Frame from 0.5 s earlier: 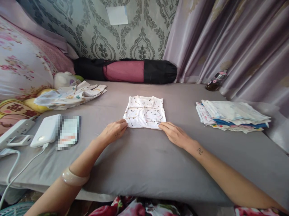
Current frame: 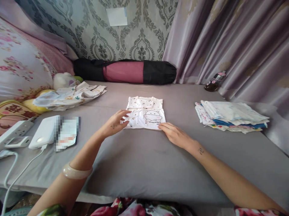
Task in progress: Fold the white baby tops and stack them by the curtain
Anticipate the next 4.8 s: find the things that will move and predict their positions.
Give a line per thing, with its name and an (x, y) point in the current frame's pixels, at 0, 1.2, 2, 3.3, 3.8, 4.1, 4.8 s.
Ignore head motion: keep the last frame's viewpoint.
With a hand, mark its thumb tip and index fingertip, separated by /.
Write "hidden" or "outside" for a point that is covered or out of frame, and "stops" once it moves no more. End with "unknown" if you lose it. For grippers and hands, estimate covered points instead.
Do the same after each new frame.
left hand: (128, 121)/(132, 114) (127, 122)/(130, 121) (126, 120)/(127, 120) (131, 102)/(131, 103) (128, 102)/(128, 102) (128, 103)/(127, 101) (143, 108)/(144, 104)
right hand: (167, 130)/(156, 128) (163, 124)/(157, 123) (167, 122)/(161, 122) (162, 104)/(161, 104) (162, 102)/(163, 103) (162, 103)/(162, 103) (145, 109)/(143, 104)

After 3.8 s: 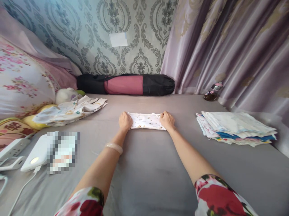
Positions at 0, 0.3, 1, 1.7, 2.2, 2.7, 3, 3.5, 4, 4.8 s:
left hand: (128, 115)/(128, 115) (128, 116)/(127, 114) (143, 121)/(143, 116) (144, 120)/(138, 114) (137, 121)/(137, 115) (136, 121)/(136, 115) (138, 122)/(136, 116) (138, 122)/(138, 116) (140, 124)/(141, 118) (138, 123)/(140, 118)
right hand: (162, 114)/(163, 115) (162, 115)/(162, 115) (145, 122)/(143, 116) (146, 121)/(150, 115) (151, 121)/(150, 116) (153, 121)/(151, 116) (153, 121)/(157, 115) (152, 120)/(154, 115) (147, 123)/(148, 117) (141, 122)/(141, 117)

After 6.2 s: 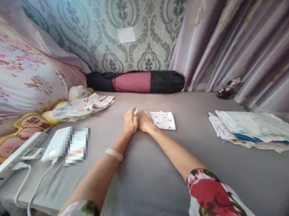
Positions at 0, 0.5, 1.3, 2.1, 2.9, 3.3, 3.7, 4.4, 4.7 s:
left hand: (135, 116)/(136, 109) (133, 115)/(134, 109) (143, 119)/(146, 114) (147, 121)/(148, 116) (147, 121)/(148, 116) (147, 121)/(145, 115) (143, 116)/(143, 116) (138, 116)/(140, 115) (139, 115)/(141, 113)
right hand: (138, 118)/(138, 113) (135, 118)/(136, 112) (145, 119)/(145, 114) (150, 121)/(149, 115) (153, 120)/(154, 114) (159, 119)/(165, 114) (165, 117)/(163, 117) (167, 118)/(165, 116) (169, 119)/(165, 114)

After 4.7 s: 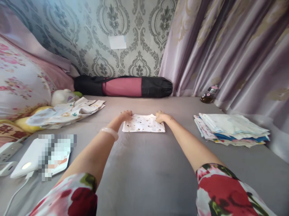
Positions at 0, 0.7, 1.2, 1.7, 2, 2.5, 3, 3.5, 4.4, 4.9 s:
white baby top with small colourful prints: (144, 123) (145, 118) (146, 120) (146, 131) stops
left hand: (130, 120)/(132, 117) (129, 112)/(130, 111) (125, 117)/(129, 116) (123, 136)/(129, 135) (123, 142)/(130, 140) (143, 130)/(145, 125) (143, 131)/(145, 125) stops
right hand: (158, 122)/(155, 118) (162, 115)/(161, 113) (168, 119)/(163, 119) (169, 136)/(163, 138) (171, 140)/(163, 142) (147, 131)/(144, 124) (146, 132)/(145, 125) (146, 131)/(144, 123) (146, 134)/(145, 125) (148, 132)/(148, 123)

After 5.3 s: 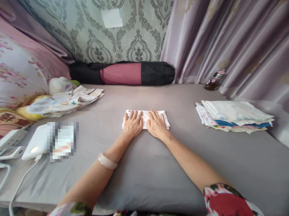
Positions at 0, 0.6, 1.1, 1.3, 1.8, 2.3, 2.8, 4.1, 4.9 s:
left hand: (142, 119)/(142, 112) (139, 118)/(139, 112) (135, 118)/(134, 113) (133, 118)/(132, 113) (131, 118)/(129, 112) (129, 117)/(126, 114) (125, 116)/(124, 113) (115, 116)/(118, 111) (128, 118)/(133, 113)
right hand: (149, 120)/(149, 112) (151, 119)/(153, 112) (157, 118)/(159, 112) (155, 117)/(156, 111) (149, 119)/(150, 112) unknown

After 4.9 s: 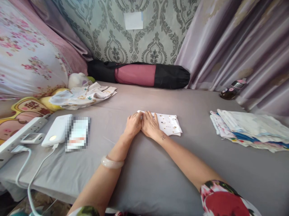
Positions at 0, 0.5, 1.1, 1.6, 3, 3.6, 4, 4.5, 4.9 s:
left hand: (139, 119)/(144, 115) (143, 120)/(145, 114) (148, 122)/(150, 117) (147, 122)/(150, 117) (145, 120)/(146, 116) (137, 116)/(134, 119) (138, 117)/(135, 120) (140, 115)/(137, 117) (145, 115)/(138, 114)
right hand: (142, 120)/(142, 113) (147, 120)/(148, 113) (151, 121)/(153, 113) (153, 121)/(155, 114) (160, 118)/(165, 114) (179, 117)/(178, 121) (174, 120)/(175, 121) (174, 122)/(173, 122) (176, 126)/(176, 127)

